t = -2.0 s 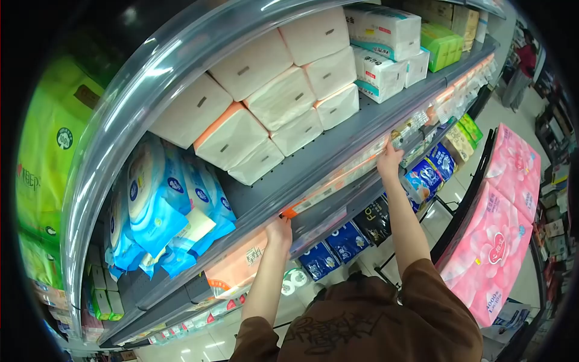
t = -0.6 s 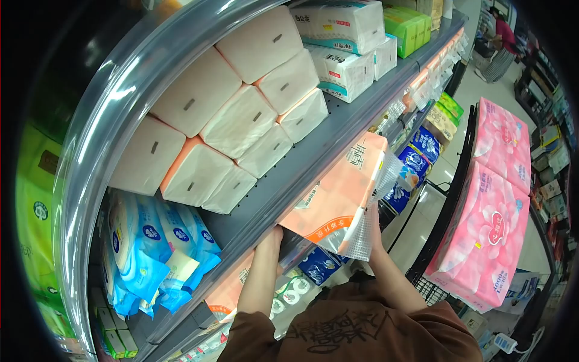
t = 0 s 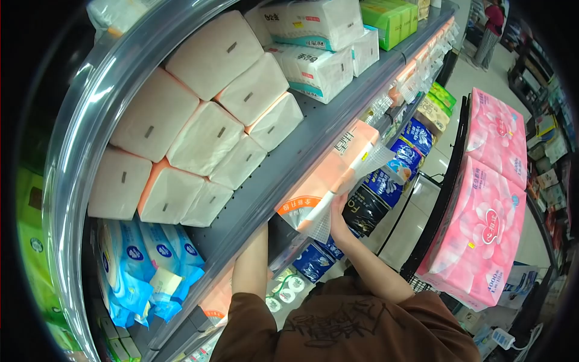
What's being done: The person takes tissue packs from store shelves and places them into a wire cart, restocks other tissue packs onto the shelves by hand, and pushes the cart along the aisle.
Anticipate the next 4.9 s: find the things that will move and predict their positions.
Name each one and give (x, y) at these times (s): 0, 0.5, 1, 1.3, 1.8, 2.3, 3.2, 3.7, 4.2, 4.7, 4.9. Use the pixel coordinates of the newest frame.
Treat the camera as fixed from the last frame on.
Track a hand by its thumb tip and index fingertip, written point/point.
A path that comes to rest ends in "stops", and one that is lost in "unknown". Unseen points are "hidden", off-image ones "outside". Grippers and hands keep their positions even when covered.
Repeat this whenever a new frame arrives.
peach tissue multipack: (220, 297) (234, 284) (233, 287) (243, 280) (263, 252) (255, 259) (255, 259) (255, 259) hidden hidden hidden
peach tissue multipack: hidden hidden outside outside outside outside outside outside (277, 335) (251, 286) (250, 266)
left hand: (246, 182)/(246, 180) (231, 301)/(212, 295) (219, 314)/(221, 311) (232, 310)/(229, 308) (246, 278)/(242, 281) (275, 336)/(268, 329) outside outside outside/(265, 361) (288, 336)/(283, 326) (303, 353)/(300, 348)
right hand: (340, 193)/(350, 182) (270, 295)/(272, 287) (247, 286)/(253, 284) (263, 274)/(266, 269) (287, 245)/(289, 239) (288, 309)/(288, 301) outside outside outside/(336, 339) (283, 319)/(278, 314) (267, 278)/(264, 276)

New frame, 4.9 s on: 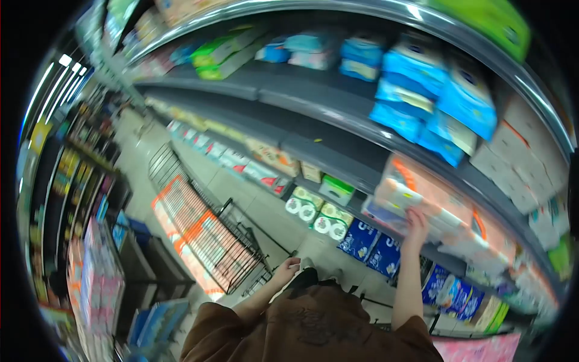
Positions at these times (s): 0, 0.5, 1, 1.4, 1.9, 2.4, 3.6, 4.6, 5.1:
peach tissue multipack: (217, 253) (217, 253) (217, 253) (217, 253) (217, 253) (221, 207) (228, 268) (335, 148) (343, 153)
black wire cart: (213, 226) (213, 226) (213, 226) (202, 203) (210, 177) (215, 168) stops
left hand: (300, 263)/(302, 257) (272, 292)/(274, 286) (224, 315)/(227, 313) (217, 305)/(220, 304) (206, 239)/(210, 242) (214, 227)/(217, 233) (183, 240)/(194, 250) (202, 232)/(209, 232) (203, 244)/(207, 245)
right hand: (413, 214)/(412, 211) (293, 261)/(294, 253) (219, 275)/(224, 263) (230, 242)/(228, 234) (238, 190)/(233, 181) (238, 238)/(250, 232) (238, 279)/(246, 285) (309, 141)/(320, 141) (327, 154)/(331, 165)

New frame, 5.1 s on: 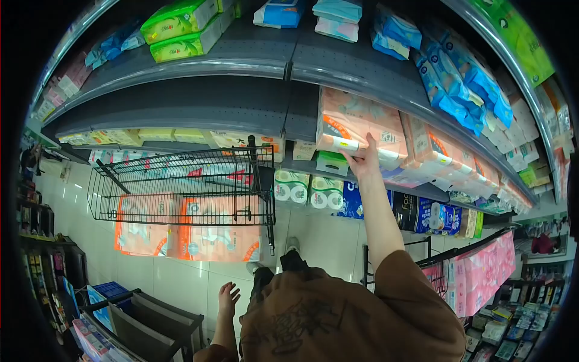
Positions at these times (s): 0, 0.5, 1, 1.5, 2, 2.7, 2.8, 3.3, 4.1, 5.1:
peach tissue multipack: (220, 229) (220, 229) (221, 230) (218, 245) (200, 291) (220, 239) (259, 226) (383, 183) (374, 125) (374, 125)
left hand: (229, 285)/(231, 283) (231, 285)/(233, 283) (211, 247)/(217, 247) (202, 263)/(210, 265) (190, 328)/(201, 318) (195, 309)/(205, 285) (222, 293)/(235, 268) (363, 200)/(364, 184) (237, 321)/(239, 321) outside/(250, 361)
right hand: (370, 134)/(360, 143) (358, 176)/(347, 177) (339, 329)/(339, 328) (305, 293)/(307, 289) (230, 295)/(234, 281) (288, 286)/(288, 262) (327, 281)/(328, 260) (406, 254)/(401, 243) (364, 164)/(367, 165) (198, 263)/(205, 262)

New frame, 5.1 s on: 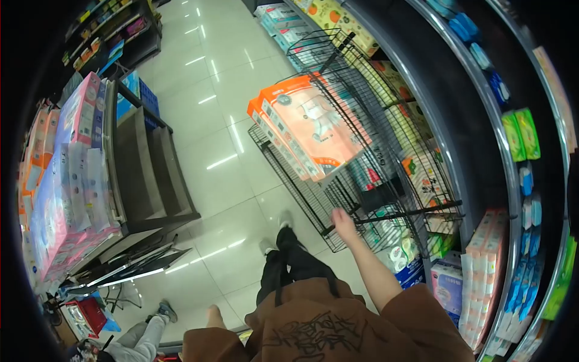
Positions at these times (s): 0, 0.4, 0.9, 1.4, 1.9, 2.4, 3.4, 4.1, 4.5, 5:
peach tissue multipack: (317, 122) (310, 123) (324, 131) (357, 201) (424, 272) (483, 195) (473, 197) stops
peach tissue multipack: (280, 145) (280, 145) (280, 145) (280, 145) (280, 145) (280, 145) (276, 134) (281, 140) (283, 137) (262, 151)
left hand: (217, 303)/(217, 304) (228, 247)/(227, 246) (277, 99)/(276, 92) (317, 152)/(314, 151) (315, 169)/(316, 174) (269, 145)/(271, 147) (277, 136)/(266, 121) (276, 112)/(272, 122) (274, 105)/(273, 117) (247, 123)/(254, 137)
right hand: (335, 210)/(333, 213) (343, 149)/(333, 156) (353, 169)/(350, 169) (372, 245)/(371, 241) outside/(388, 342) (491, 215)/(485, 216) (453, 226)/(458, 224) (351, 225)/(355, 221) (238, 299)/(235, 299) (307, 214)/(308, 213)

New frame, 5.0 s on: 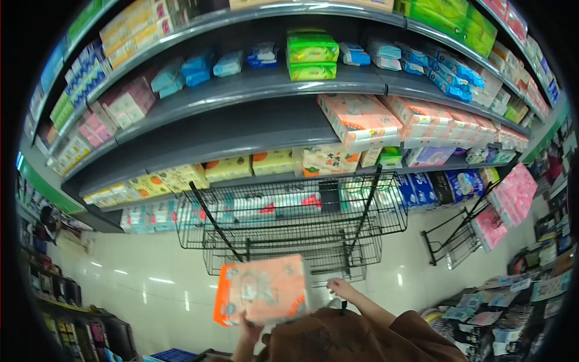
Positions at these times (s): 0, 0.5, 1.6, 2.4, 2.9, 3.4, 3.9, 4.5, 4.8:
peach tissue multipack: (262, 291) (275, 327) (377, 123) (372, 118) (366, 119) (368, 120) (366, 125) (367, 121) (372, 117)
left hand: (244, 311)/(256, 308) (269, 350)/(274, 338) (372, 192)/(358, 170) (360, 126)/(345, 107) (353, 134)/(339, 123) (362, 123)/(350, 121) (350, 133)/(341, 135) (357, 123)/(346, 123) (362, 115)/(356, 117)
right hand: (328, 287)/(327, 284) (313, 325)/(309, 299) (393, 132)/(397, 136) (402, 139)/(401, 140) (404, 130)/(407, 116) (403, 130)/(402, 117) (407, 142)/(408, 127) (405, 129)/(403, 126) (402, 125)/(408, 117)

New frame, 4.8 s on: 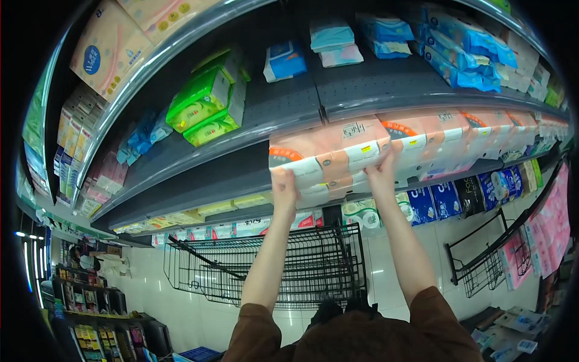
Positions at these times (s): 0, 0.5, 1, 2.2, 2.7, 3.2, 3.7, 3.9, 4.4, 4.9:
black wire cart: (271, 265) (271, 265) (274, 270) (270, 271) (270, 280) (266, 276) (246, 284) (231, 290) (203, 291) (178, 291)
left hand: (287, 170)/(288, 168) (291, 200)/(278, 193) (310, 288)/(301, 275) (309, 323)/(290, 328) (298, 324)/(297, 320) (299, 323)/(296, 319) (268, 328)/(268, 324) (246, 331)/(246, 328) (206, 330)/(206, 327) (166, 313)/(162, 319)
right hand: (368, 164)/(383, 143) (366, 226)/(379, 205) (360, 264)/(362, 253) (335, 273)/(326, 261) (331, 273)/(319, 267) (331, 270)/(318, 264) (283, 278)/(271, 273) (253, 285)/(244, 281) (207, 291)/(201, 285) (169, 284)/(165, 280)

